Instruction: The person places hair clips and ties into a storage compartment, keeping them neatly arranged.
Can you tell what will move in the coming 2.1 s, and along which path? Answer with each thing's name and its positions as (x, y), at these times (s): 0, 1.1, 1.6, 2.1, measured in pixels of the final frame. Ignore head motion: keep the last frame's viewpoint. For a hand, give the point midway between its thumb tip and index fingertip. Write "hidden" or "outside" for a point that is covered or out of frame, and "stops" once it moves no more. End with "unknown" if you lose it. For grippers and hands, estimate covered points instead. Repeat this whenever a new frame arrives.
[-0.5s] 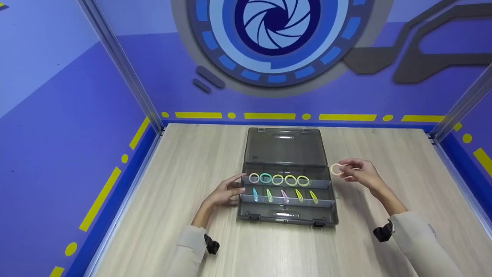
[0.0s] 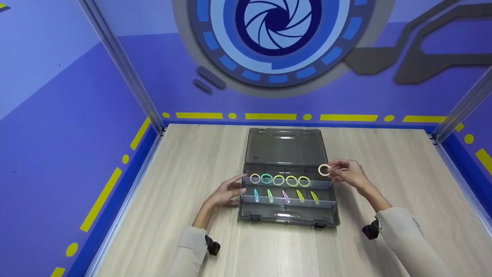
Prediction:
pale peach hair tie: (324, 170) (315, 180) stops
right hand: (331, 171) (319, 178) stops

